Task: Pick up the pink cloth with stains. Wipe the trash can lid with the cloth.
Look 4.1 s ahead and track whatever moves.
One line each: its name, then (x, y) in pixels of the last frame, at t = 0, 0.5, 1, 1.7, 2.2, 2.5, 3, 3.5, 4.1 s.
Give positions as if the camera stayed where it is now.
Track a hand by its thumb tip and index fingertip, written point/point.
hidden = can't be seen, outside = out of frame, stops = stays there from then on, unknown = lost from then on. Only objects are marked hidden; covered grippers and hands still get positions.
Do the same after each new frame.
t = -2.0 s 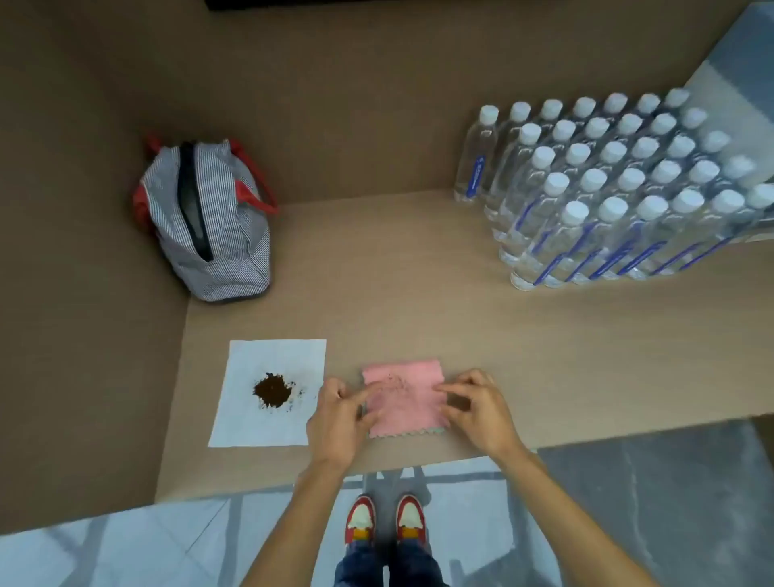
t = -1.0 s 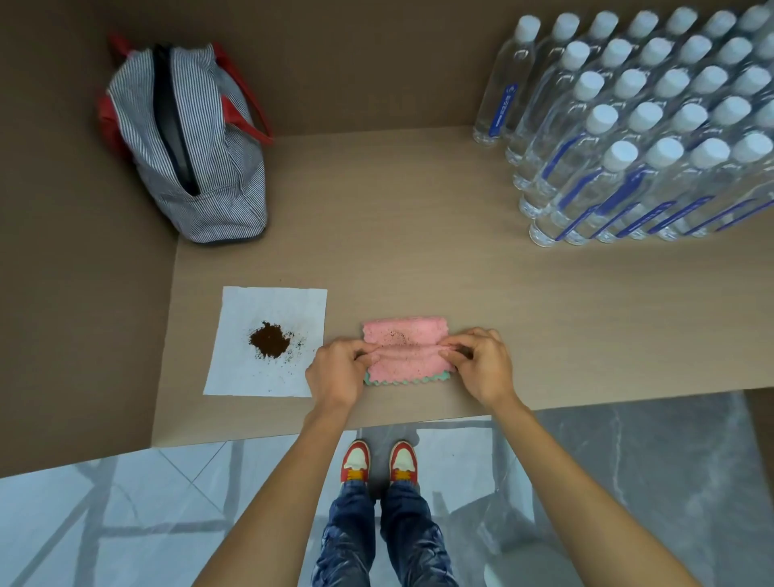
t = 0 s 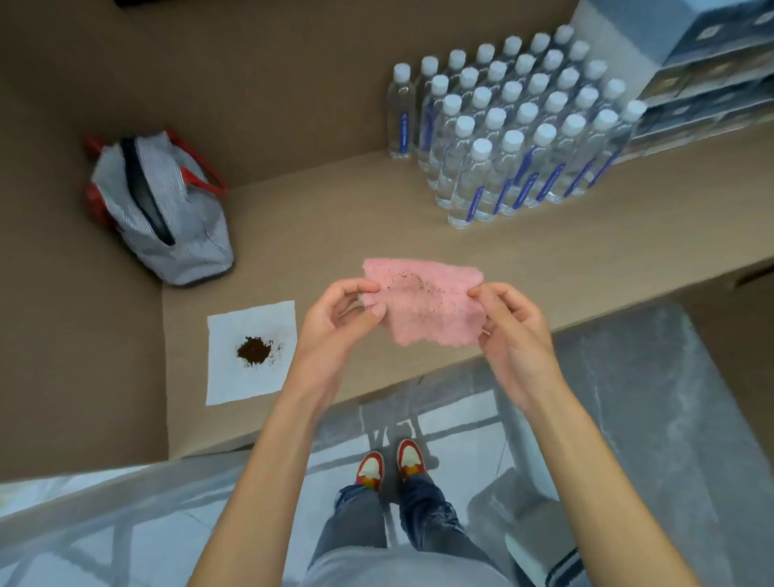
pink stained cloth: (423, 301) (514, 403) outside outside outside outside outside outside outside
left hand: (384, 307)/(380, 291) (479, 383)/(480, 368) outside outside (591, 575)/(585, 574) (586, 551)/(571, 550) (571, 552)/(571, 553) (571, 552)/(565, 554) (571, 551)/(567, 558)
right hand: (478, 289)/(473, 294) (536, 413)/(512, 370) outside outside outside outside outside outside (633, 583)/(646, 566)

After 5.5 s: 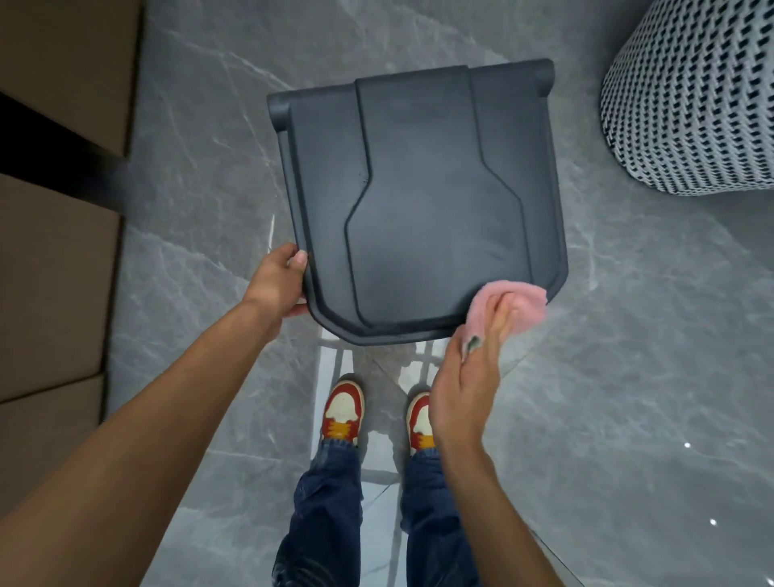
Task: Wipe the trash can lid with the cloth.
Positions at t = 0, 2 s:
pink stained cloth: (503, 310) (486, 417)
left hand: (298, 252)/(315, 252) (489, 281)/(505, 247)
right hand: (460, 324)/(502, 289) (505, 409)/(492, 371)

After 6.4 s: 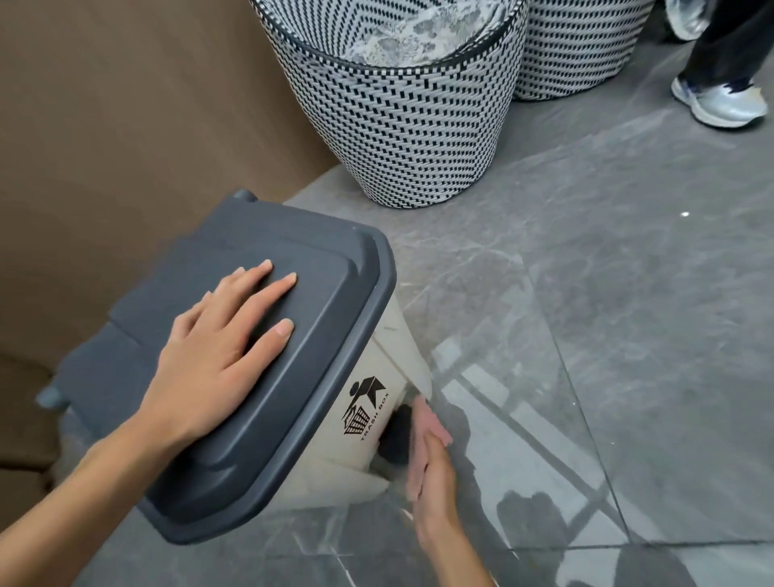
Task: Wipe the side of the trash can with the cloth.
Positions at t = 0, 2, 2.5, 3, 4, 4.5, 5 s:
pink stained cloth: (424, 441) hidden (345, 253) (372, 289) (325, 254) (381, 302) (355, 287)
left hand: (279, 321)/(294, 274) (282, 202)/(233, 208) (282, 204)/(234, 207) (281, 204)/(234, 211) (282, 208)/(234, 212) (283, 214)/(235, 211) (285, 216)/(235, 212)

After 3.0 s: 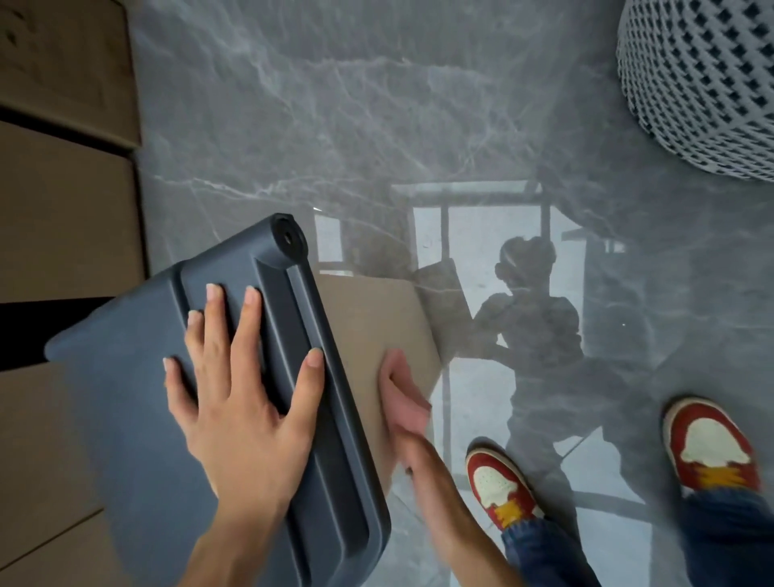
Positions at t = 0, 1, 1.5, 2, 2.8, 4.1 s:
pink stained cloth: (403, 395) (367, 348) (419, 369) (397, 351) (553, 304) (95, 130)
left hand: (308, 353)/(246, 290) (310, 353)/(246, 290) (310, 352)/(248, 288) (311, 355)/(247, 290) (302, 358)/(256, 300) (90, 280)/(70, 336)
right hand: (391, 360)/(372, 378) (341, 336)/(325, 353) (412, 357)/(414, 343) (370, 353)/(367, 340) (571, 254)/(509, 257) (98, 131)/(68, 166)

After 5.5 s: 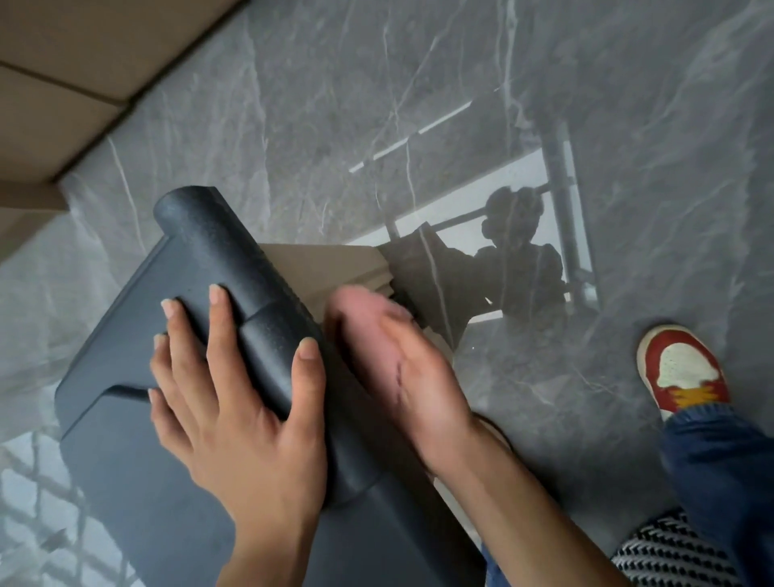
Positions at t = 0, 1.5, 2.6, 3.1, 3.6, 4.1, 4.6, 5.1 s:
pink stained cloth: (368, 339) (312, 267) (396, 354) (425, 347) (450, 340) (361, 137) (174, 55) (147, 241)
left hand: (303, 350)/(210, 294) (312, 357)/(224, 309) (301, 349)/(211, 299) (299, 349)/(213, 299) (302, 348)/(220, 299) (308, 350)/(225, 296) (245, 346)/(218, 297) (116, 313)/(86, 345)
right hand: (371, 319)/(330, 316) (304, 292)/(290, 256) (426, 374)/(411, 363) unknown

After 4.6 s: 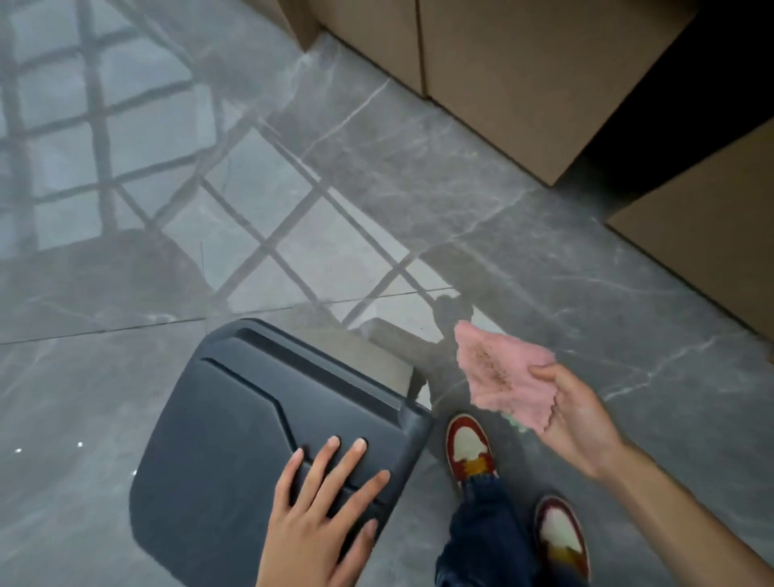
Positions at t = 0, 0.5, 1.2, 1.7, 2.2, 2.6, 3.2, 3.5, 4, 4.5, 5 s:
pink stained cloth: (504, 375) (376, 350) (387, 364) (301, 329) (376, 365) (340, 341) (326, 342) (338, 335) (406, 369) (484, 364) (471, 415)
left hand: (370, 515)/(382, 468) (328, 382)/(288, 351) (325, 383)/(289, 353) (323, 375)/(289, 355) (321, 381)/(288, 357) (325, 382)/(290, 357) (323, 383)/(286, 357) (323, 385)/(289, 361) (319, 380)/(289, 358) (312, 378)/(295, 360) (288, 501)/(369, 516)
right hand: (525, 373)/(490, 355) (386, 365)/(358, 358) (390, 379)/(387, 371) (308, 340)/(294, 327) (380, 379)/(375, 373) (346, 355)/(333, 342) (335, 362)/(306, 350) (336, 343)/(332, 345) (398, 362)/(401, 371) (495, 338)/(464, 344) (545, 411)/(449, 341)

